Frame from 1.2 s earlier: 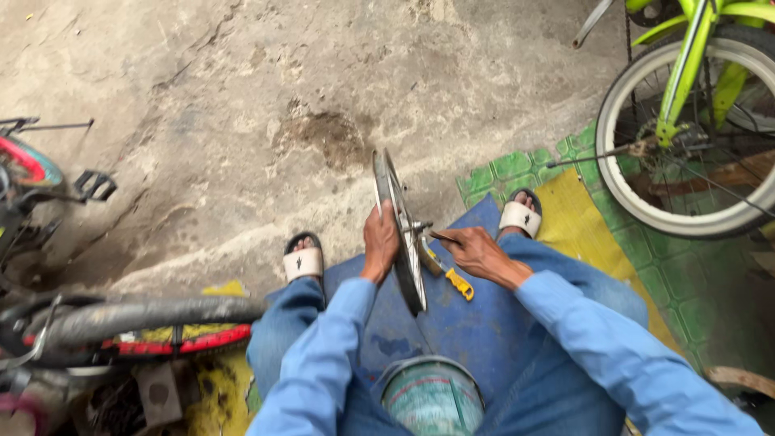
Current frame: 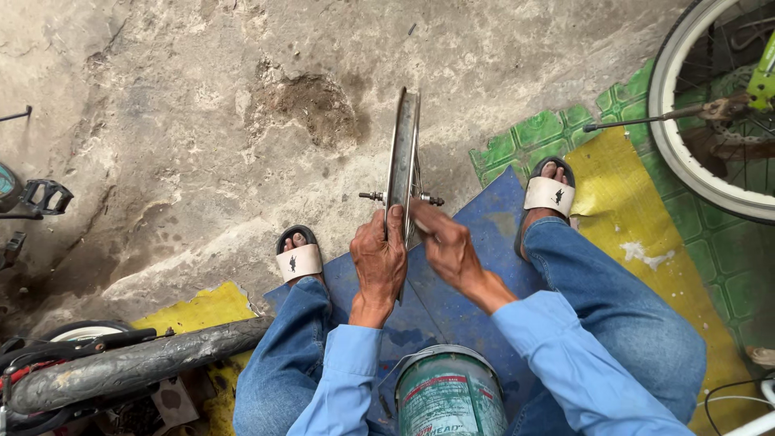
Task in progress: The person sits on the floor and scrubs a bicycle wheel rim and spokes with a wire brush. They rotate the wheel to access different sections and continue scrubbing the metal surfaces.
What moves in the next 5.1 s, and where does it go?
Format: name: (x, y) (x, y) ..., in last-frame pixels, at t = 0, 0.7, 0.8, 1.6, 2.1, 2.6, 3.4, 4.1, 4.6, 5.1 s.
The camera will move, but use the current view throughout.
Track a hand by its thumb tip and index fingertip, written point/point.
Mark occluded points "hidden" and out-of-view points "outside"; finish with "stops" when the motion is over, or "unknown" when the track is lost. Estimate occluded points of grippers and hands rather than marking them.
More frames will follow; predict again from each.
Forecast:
metal spoked bicycle wheel rim: (402, 194) (403, 197) (403, 197) (397, 196) (404, 195) (400, 194) (396, 193) (398, 193) (396, 191) (383, 190)
small piece of sandpaper: (414, 203) (409, 217) (411, 207) (407, 207) (419, 194) (412, 192) (404, 216) (404, 230) (403, 228) (395, 242)
left hand: (398, 209)/(394, 226) (394, 211)/(391, 231) (395, 210)/(390, 232) (388, 207)/(390, 230) (399, 212)/(398, 231) (394, 213)/(396, 231) (388, 211)/(392, 229) (389, 210)/(390, 229) (385, 205)/(389, 230) (370, 202)/(380, 232)
right hand: (425, 229)/(409, 203) (426, 234)/(404, 209) (428, 232)/(409, 208) (427, 237)/(408, 211) (426, 202)/(421, 183) (419, 210)/(413, 190) (425, 234)/(409, 208) (421, 250)/(397, 234) (416, 259)/(395, 234) (420, 264)/(398, 236)

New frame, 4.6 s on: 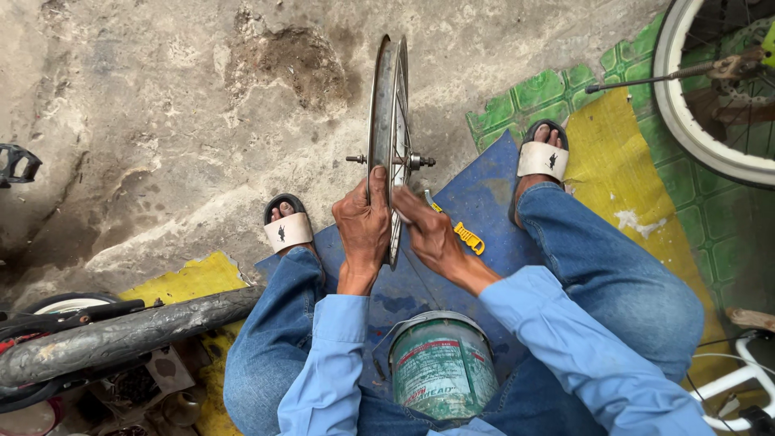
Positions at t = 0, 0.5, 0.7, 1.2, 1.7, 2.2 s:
small piece of sandpaper: (396, 194) (388, 208) (385, 212) (392, 193) (394, 203) (396, 194)
left hand: (378, 169)/(382, 196) (362, 166)/(372, 197) (363, 166)/(373, 195) (379, 172)/(383, 195) stops

